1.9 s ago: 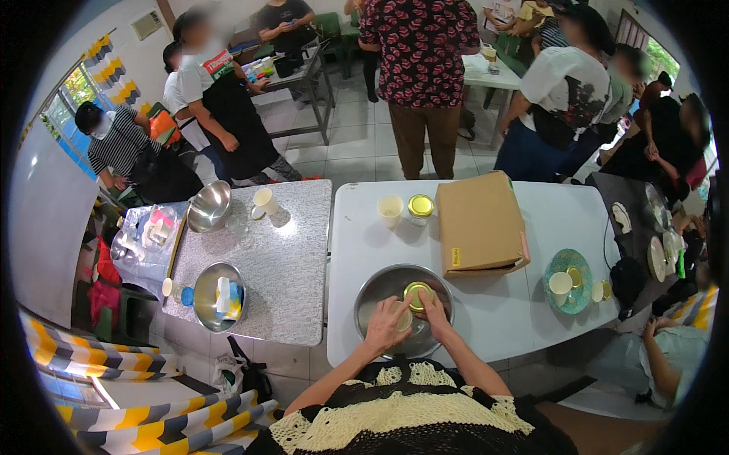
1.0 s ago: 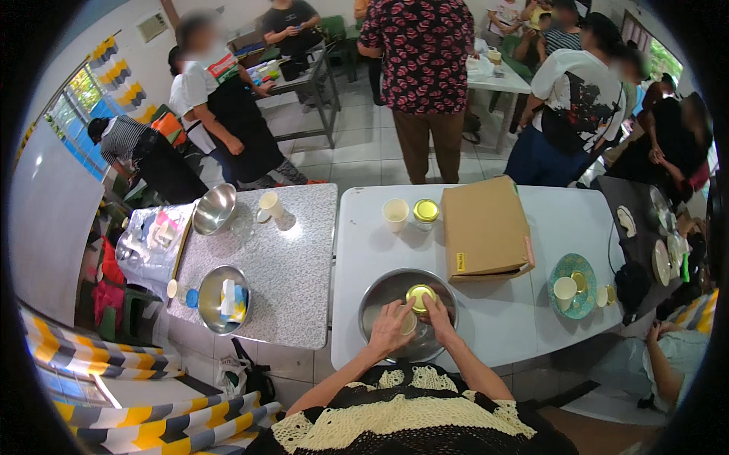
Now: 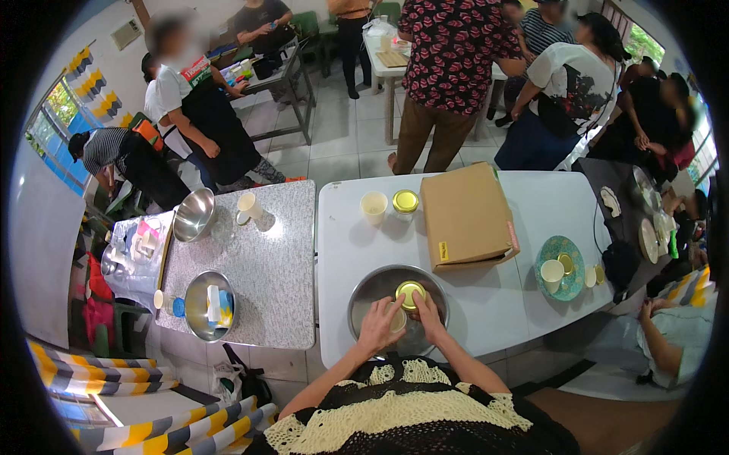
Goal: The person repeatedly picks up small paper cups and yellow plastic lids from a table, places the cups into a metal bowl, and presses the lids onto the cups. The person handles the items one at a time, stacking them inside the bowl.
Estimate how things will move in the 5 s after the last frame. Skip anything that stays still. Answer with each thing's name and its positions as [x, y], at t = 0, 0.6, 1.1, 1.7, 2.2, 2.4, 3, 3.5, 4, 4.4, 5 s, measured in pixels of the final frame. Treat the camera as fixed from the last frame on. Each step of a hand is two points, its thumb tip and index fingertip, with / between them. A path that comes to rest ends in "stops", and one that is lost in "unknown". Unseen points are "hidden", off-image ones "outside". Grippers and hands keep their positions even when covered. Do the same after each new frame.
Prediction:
glass jar with gold lid: [411, 297] [407, 291] [404, 289] [410, 295] [407, 295] [407, 296] hidden hidden hidden [405, 316] [406, 321]
left hand: [403, 327]/[403, 295] [400, 322]/[398, 290] [400, 322]/[397, 288] [401, 328]/[402, 294] [401, 328]/[400, 296] [400, 330]/[400, 297] [395, 328]/[394, 302] [397, 330]/[398, 304] [404, 326]/[399, 305] [394, 315]/[393, 298] [392, 313]/[393, 294]
right hand: [416, 293]/[412, 290] [412, 287]/[408, 285] [410, 285]/[406, 284] [417, 293]/[414, 290] [413, 290]/[413, 291] [412, 292]/[414, 287] [383, 278]/[386, 264] [394, 280]/[395, 266] [392, 282]/[394, 265] [397, 290]/[401, 266] [400, 294]/[405, 268]

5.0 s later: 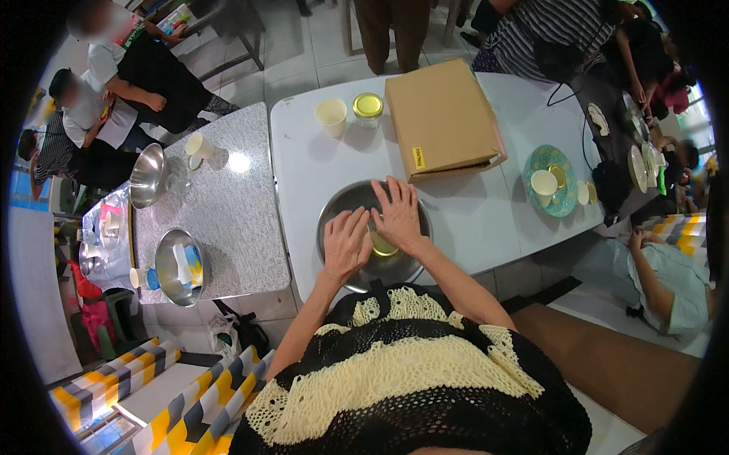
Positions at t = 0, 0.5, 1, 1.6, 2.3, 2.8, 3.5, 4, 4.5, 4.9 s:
white paper cup: [359, 242] [341, 246] [344, 244] [349, 238] [348, 238] [349, 240] [347, 233] [347, 231] [344, 228] [349, 234]
glass jar with gold lid: [384, 241] [370, 245] [371, 244] [378, 243] [377, 240] [377, 240] [377, 239] [377, 241] [374, 240] [379, 246]
left hand: [366, 235]/[364, 213] [336, 238]/[330, 215] [333, 234]/[333, 226] [338, 232]/[339, 226] [335, 234]/[334, 233] [336, 236]/[335, 231] [336, 226]/[335, 222] [335, 231]/[333, 218] [334, 229]/[331, 221] [340, 232]/[336, 228]
right hand: [373, 212]/[374, 181] [351, 212]/[350, 183] [354, 211]/[352, 182] [366, 211]/[368, 181] [361, 207]/[361, 178] unknown

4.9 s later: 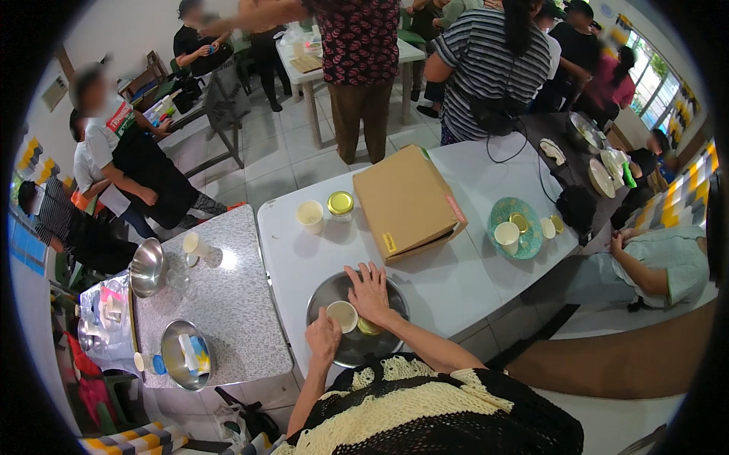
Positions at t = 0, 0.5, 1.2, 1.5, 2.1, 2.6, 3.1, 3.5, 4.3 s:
white paper cup: [341, 317] [341, 317] [344, 319] [347, 329] [360, 330] [348, 329] [337, 317] [332, 313] [343, 317]
glass jar with gold lid: [369, 324] [369, 323] [373, 323] [377, 331] [390, 331] [380, 331] [366, 329] [358, 325] [369, 308]
left hand: [332, 317]/[328, 314] [333, 318]/[328, 315] [335, 320]/[329, 320] [339, 329]/[332, 328] [353, 332]/[346, 329] [341, 331]/[332, 322] [328, 319]/[322, 311] [322, 316]/[316, 307] [332, 319]/[327, 307]
right hand: [350, 290]/[348, 267] [351, 289]/[348, 266] [352, 291]/[348, 268] [353, 299]/[347, 277] [365, 303]/[358, 282] [356, 303]/[350, 279] [351, 293]/[349, 271] [362, 338]/[356, 304] [368, 322]/[360, 291]

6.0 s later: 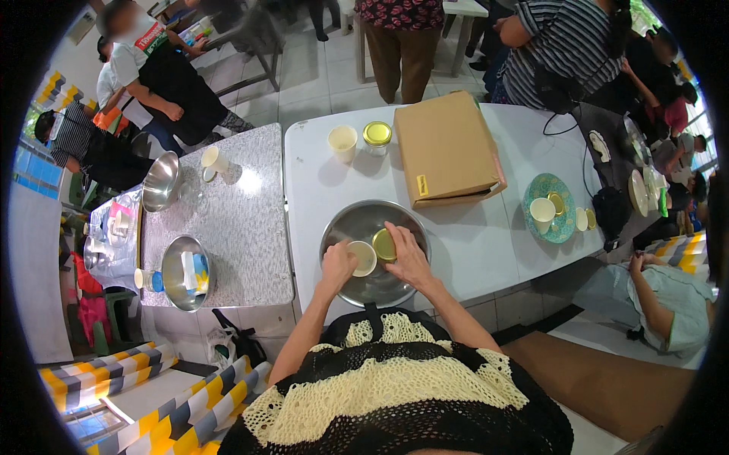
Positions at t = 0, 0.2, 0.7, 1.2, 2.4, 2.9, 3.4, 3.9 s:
white paper cup: [360, 258] [349, 263] [361, 274] [372, 269] [383, 268] [378, 275] [366, 275] [369, 277]
glass jar with gold lid: [387, 245] [375, 247] [386, 257] [395, 252] [407, 254] [395, 252] [384, 253] [380, 249]
left hand: [348, 254]/[350, 246] [338, 260]/[340, 251] [352, 270]/[351, 258] [363, 265]/[361, 256] [374, 263]/[373, 253] [369, 269]/[367, 261] [358, 270]/[358, 253] [360, 270]/[378, 238]
right hand: [387, 264]/[389, 223] [379, 266]/[375, 225] [384, 276]/[388, 238] [391, 271]/[398, 232] [400, 273]/[411, 233] [390, 273]/[397, 232] [384, 274]/[388, 234] [385, 268]/[382, 230]

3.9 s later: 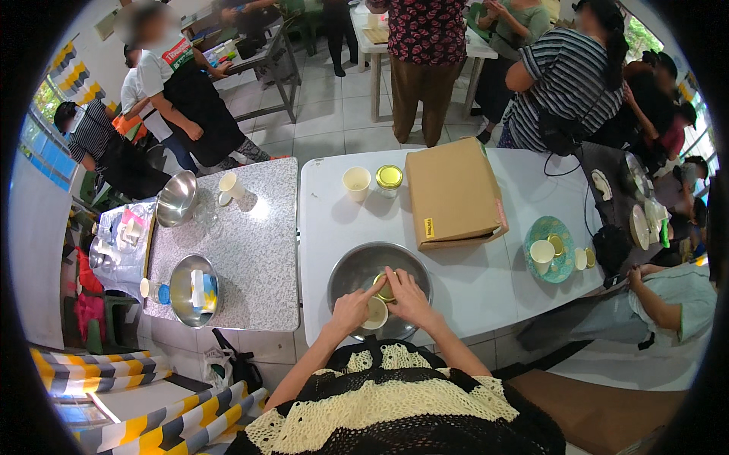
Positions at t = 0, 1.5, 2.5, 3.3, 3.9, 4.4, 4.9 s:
white paper cup: [374, 313] [380, 312] [378, 314] [382, 326] [380, 314] [381, 308] [384, 319]
left hand: [365, 305]/[384, 276] [369, 307]/[384, 276] [369, 304]/[371, 294] [373, 316]/[374, 310] [372, 305]/[372, 300] [371, 301]/[371, 293] [375, 312]/[373, 306]
right hand: [389, 305]/[389, 269] [479, 400]/[477, 333] [369, 272]/[369, 273] [376, 283]/[382, 291] [376, 270]/[381, 278] [371, 264]/[377, 273] [377, 276]/[382, 284]

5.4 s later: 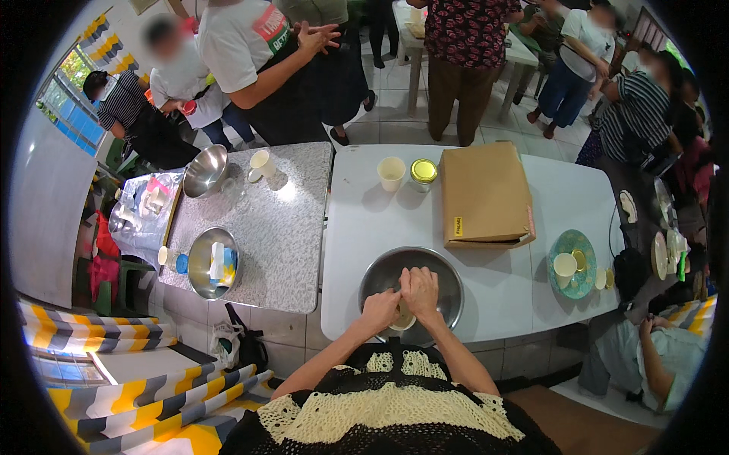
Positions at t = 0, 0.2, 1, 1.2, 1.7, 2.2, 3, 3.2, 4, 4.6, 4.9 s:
white paper cup: [402, 316] [403, 312] [402, 302] [402, 302] [404, 316] [403, 310] [404, 299] stops
left hand: [394, 308]/[394, 302] [394, 304]/[396, 296] [393, 294]/[397, 283] [394, 294]/[399, 283] [398, 308]/[399, 302] [396, 305]/[398, 296] [397, 293]/[399, 282] stops
right hand: [404, 273]/[406, 282] [405, 268]/[405, 277] [401, 258]/[403, 267] [401, 258]/[405, 267] [405, 274]/[407, 283] [405, 269]/[408, 277] [400, 258]/[404, 266] stops

